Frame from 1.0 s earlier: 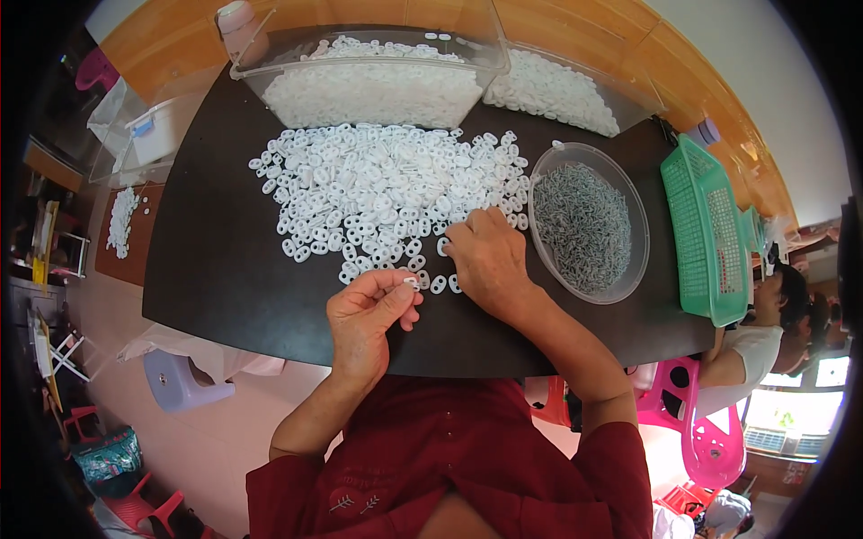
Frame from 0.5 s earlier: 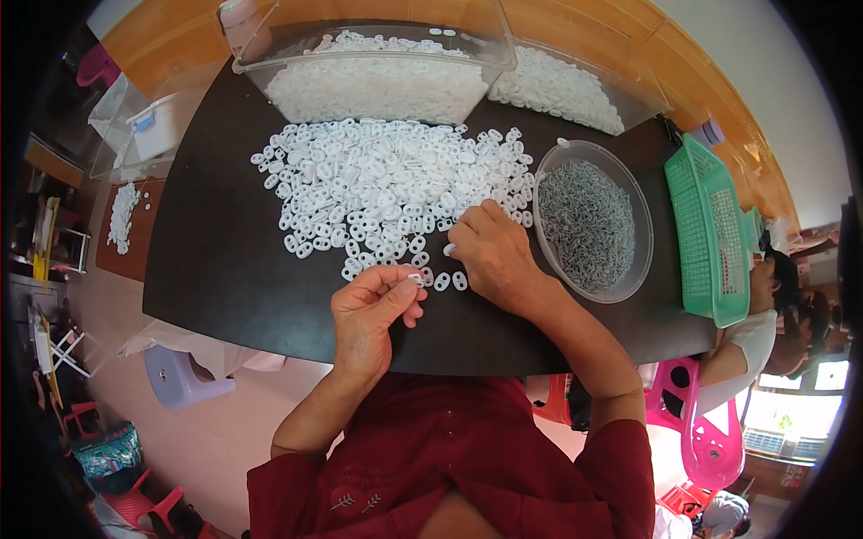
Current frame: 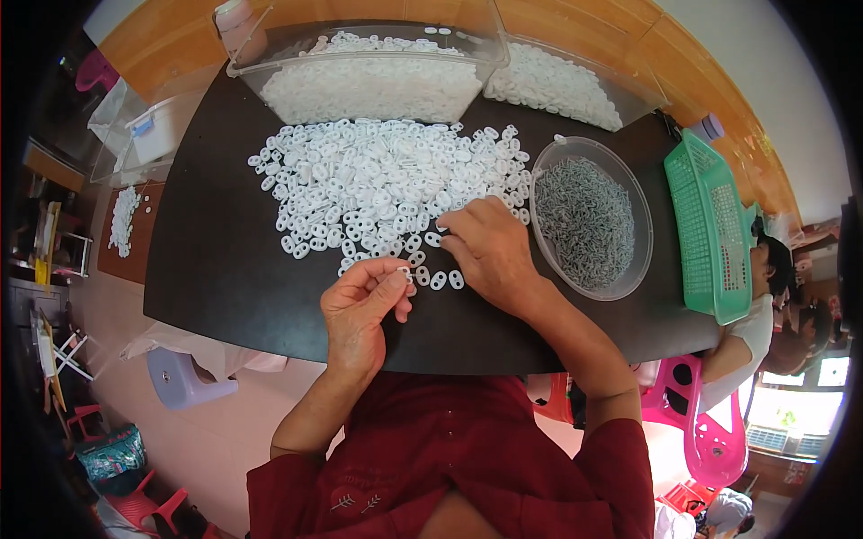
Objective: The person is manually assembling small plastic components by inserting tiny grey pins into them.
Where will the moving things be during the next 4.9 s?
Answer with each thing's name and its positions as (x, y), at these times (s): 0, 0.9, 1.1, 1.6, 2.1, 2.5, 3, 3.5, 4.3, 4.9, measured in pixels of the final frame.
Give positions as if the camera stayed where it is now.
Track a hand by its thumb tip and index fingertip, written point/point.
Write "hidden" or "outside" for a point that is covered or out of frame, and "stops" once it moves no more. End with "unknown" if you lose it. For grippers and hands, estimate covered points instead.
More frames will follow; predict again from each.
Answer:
white oval plastic piece with pin: (405, 271) (418, 273) (428, 277) (428, 277) (423, 279) (423, 280) (422, 281) (427, 281) (433, 279) (437, 286)
white oval two-hole plastic piece: (450, 251) (457, 255) (450, 261) (446, 263) (439, 266) (439, 266) (437, 269) (434, 276) (436, 278) (439, 285)
left hand: (398, 274)/(403, 266) (415, 275)/(419, 264) (426, 278)/(426, 274) stops
right hand: (451, 239)/(449, 227) (470, 251)/(456, 242) (464, 258)/(454, 250) (459, 262)/(452, 251) (454, 267)/(447, 255) (453, 271)/(446, 258) (450, 270)/(444, 258) (450, 279)/(442, 268) (439, 301)/(437, 272) (443, 302)/(446, 269)

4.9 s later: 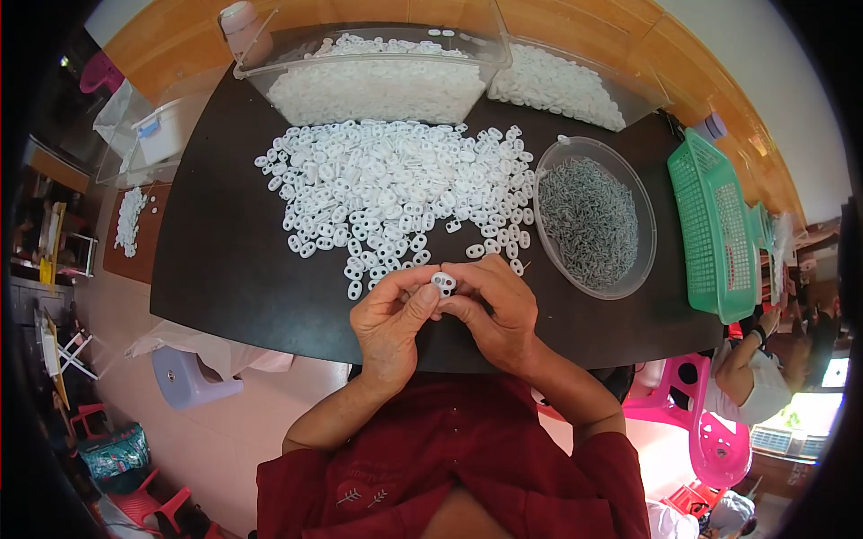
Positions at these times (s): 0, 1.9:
white oval plastic piece with pin: (442, 284) (437, 305)
white oval two-hole plastic piece: (444, 283) (438, 305)
left hand: (433, 290)/(435, 271) (422, 305)/(425, 289)
right hand: (448, 300)/(450, 267) (436, 311)/(447, 289)

